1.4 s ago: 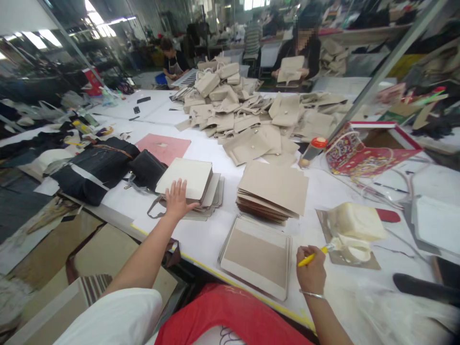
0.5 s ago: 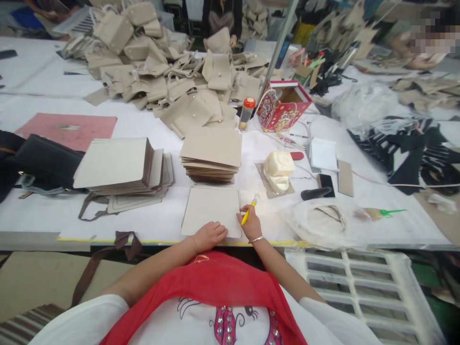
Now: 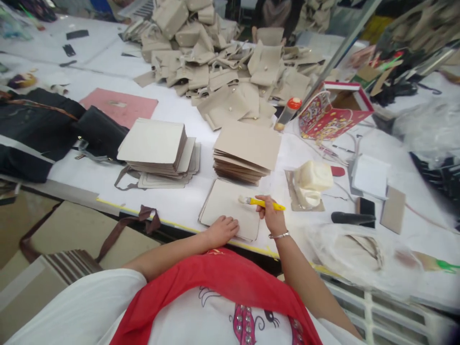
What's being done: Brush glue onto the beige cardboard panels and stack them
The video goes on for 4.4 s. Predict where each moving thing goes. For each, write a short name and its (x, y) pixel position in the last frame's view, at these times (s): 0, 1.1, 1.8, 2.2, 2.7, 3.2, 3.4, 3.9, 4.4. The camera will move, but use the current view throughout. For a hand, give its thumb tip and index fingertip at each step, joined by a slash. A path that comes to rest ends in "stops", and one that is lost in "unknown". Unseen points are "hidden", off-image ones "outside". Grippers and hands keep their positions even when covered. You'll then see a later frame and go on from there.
yellow-handled glue brush: (260, 203) (269, 205) (325, 154) (244, 119) (299, 123) (290, 194) (350, 203) (303, 198) (286, 204)
tan cardboard panel: (248, 145) (248, 145) (248, 145) (248, 145) (248, 145) (248, 145) (248, 143) (254, 156) (238, 208)
left hand: (234, 233)/(238, 229) (232, 231)/(238, 225) (255, 179)/(263, 165) (256, 166)/(259, 155) (258, 165)/(261, 155) (259, 164)/(257, 157) (259, 159)/(254, 156) (244, 175)/(241, 171) (220, 213)/(220, 208)
right hand: (264, 199)/(256, 197) (265, 204)/(263, 201) (317, 148)/(310, 151) (239, 115)/(239, 123) (295, 118)/(291, 127) (287, 193)/(283, 183) (342, 198)/(343, 187) (288, 189)/(297, 190) unknown

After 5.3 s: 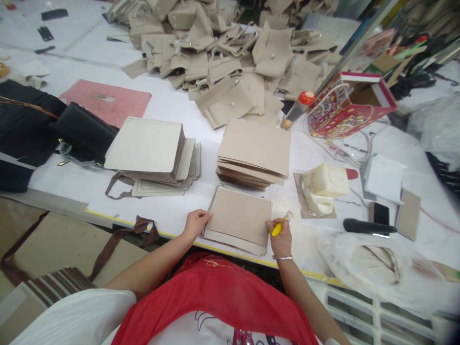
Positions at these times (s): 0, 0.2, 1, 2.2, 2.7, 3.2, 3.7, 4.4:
yellow-handled glue brush: (281, 225) (280, 225) (282, 226) (280, 225) (281, 223) (284, 216) (284, 213) (300, 217)
left hand: (212, 214)/(210, 218) (212, 214)/(210, 217) (214, 216)/(211, 217) (214, 216)/(209, 218) (215, 215)/(210, 219) (226, 216)/(229, 204) (240, 230)/(245, 215) (240, 235)/(247, 224)
right hand: (269, 222)/(274, 222) (268, 221)/(274, 222) (270, 222)/(276, 222) (268, 222)/(273, 222) (269, 222)/(274, 221) (266, 219)/(269, 212) (278, 210)/(275, 202) (299, 211)/(296, 211)

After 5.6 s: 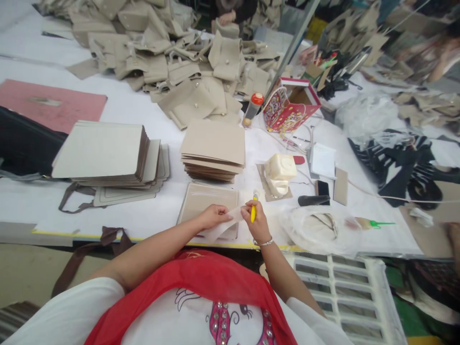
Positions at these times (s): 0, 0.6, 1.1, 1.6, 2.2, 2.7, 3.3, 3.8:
yellow-handled glue brush: (254, 207) (244, 194) (241, 189) (241, 190) (231, 199) (244, 204) (235, 215) (253, 211)
narrow pale strip: (226, 224) (211, 192) (211, 189) (212, 190) (213, 190) (213, 190) hidden hidden
pale rounded-corner panel: (99, 149) (99, 149) (99, 149) (99, 149) (99, 149) (97, 147) (191, 215) (209, 213)
left hand: (235, 217)/(230, 220) (195, 191)/(190, 195) (193, 187)/(189, 192) (194, 188)/(190, 193) (208, 212)/(208, 196) (114, 178)/(102, 160) (200, 244)/(208, 240) (214, 237)/(222, 230)
right hand: (242, 211)/(246, 205) (234, 193)/(239, 191) (231, 191)/(235, 188) (231, 192)/(234, 187) (225, 207)/(222, 198) (234, 208)/(235, 200) (223, 218)/(229, 214) (243, 212)/(246, 205)

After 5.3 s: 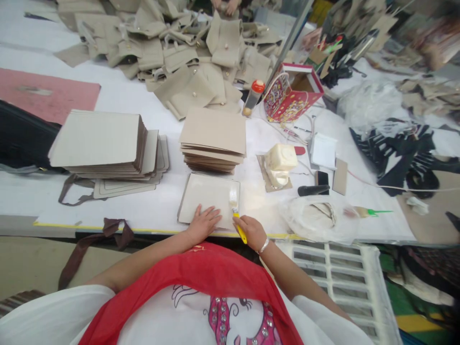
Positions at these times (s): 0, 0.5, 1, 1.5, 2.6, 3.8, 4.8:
yellow-handled glue brush: (238, 221) (290, 161) (199, 107) hidden (242, 98) (266, 195) (243, 195)
tan cardboard panel: (214, 129) (214, 129) (214, 129) (214, 129) (214, 129) (219, 174) (212, 197)
left hand: (216, 226)/(222, 217) (223, 196)/(229, 179) (224, 162)/(225, 140) (226, 161)/(228, 140) (224, 149)/(224, 144) (207, 186)/(202, 174) (187, 193)/(185, 200)
right hand: (235, 224)/(232, 218) (287, 157)/(276, 157) (194, 104)/(196, 110) unknown

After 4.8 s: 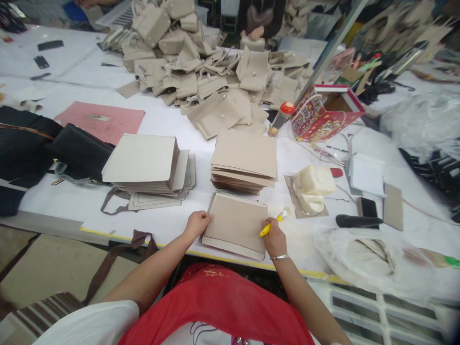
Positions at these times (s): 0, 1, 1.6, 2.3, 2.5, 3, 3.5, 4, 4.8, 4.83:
yellow-handled glue brush: (272, 224) (271, 220) (272, 220) (268, 218) (266, 218) (265, 219) (283, 218) (255, 220) (285, 230) (285, 230)
pale rounded-corner panel: (140, 158) (140, 158) (140, 158) (140, 158) (140, 158) (140, 158) (140, 158) (140, 158) (143, 173) (150, 185)
left hand: (213, 216)/(210, 222) (214, 212)/(210, 218) (215, 212)/(209, 219) (216, 214)/(209, 215) (215, 215)/(208, 217) (213, 216)/(207, 218) (226, 216)/(226, 208) (233, 223)/(236, 209) (153, 202)/(161, 195) (158, 208)/(167, 200)
right hand: (264, 224)/(265, 222) (266, 225)/(265, 220) (267, 224)/(266, 220) (263, 224)/(263, 219) (263, 224)/(262, 218) (261, 225)/(260, 218) (271, 218)/(273, 212) (252, 225)/(250, 214) (271, 227)/(275, 220) (273, 228)/(277, 221)

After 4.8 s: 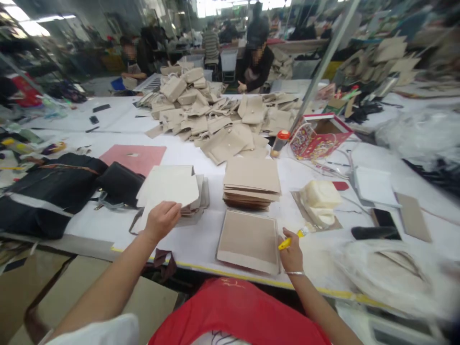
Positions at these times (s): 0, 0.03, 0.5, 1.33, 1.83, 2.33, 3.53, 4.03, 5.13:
yellow-handled glue brush: (293, 239) (293, 239) (314, 251) (339, 219) (360, 229) (357, 200) (288, 160) (333, 204) (303, 247)
pale rounded-corner panel: (170, 195) (175, 203) (250, 240) stops
tan cardboard panel: (252, 173) (252, 173) (252, 173) (252, 173) (252, 173) (252, 173) (252, 173) (248, 178) (256, 228)
left hand: (178, 216)/(184, 211) (183, 221)/(190, 214) (259, 275)/(262, 270) (260, 272)/(267, 252) (266, 271)/(269, 246) (263, 201)/(264, 186) (256, 194)/(256, 188) (255, 191)/(253, 191) (224, 231)/(226, 231)
right hand: (279, 237)/(282, 231) (281, 238)/(284, 231) (308, 248)/(305, 244) (337, 219)/(335, 221) (353, 227)/(349, 225) (351, 194)/(349, 199) (285, 159)/(283, 164) (331, 195)/(324, 193) (287, 245)/(293, 242)

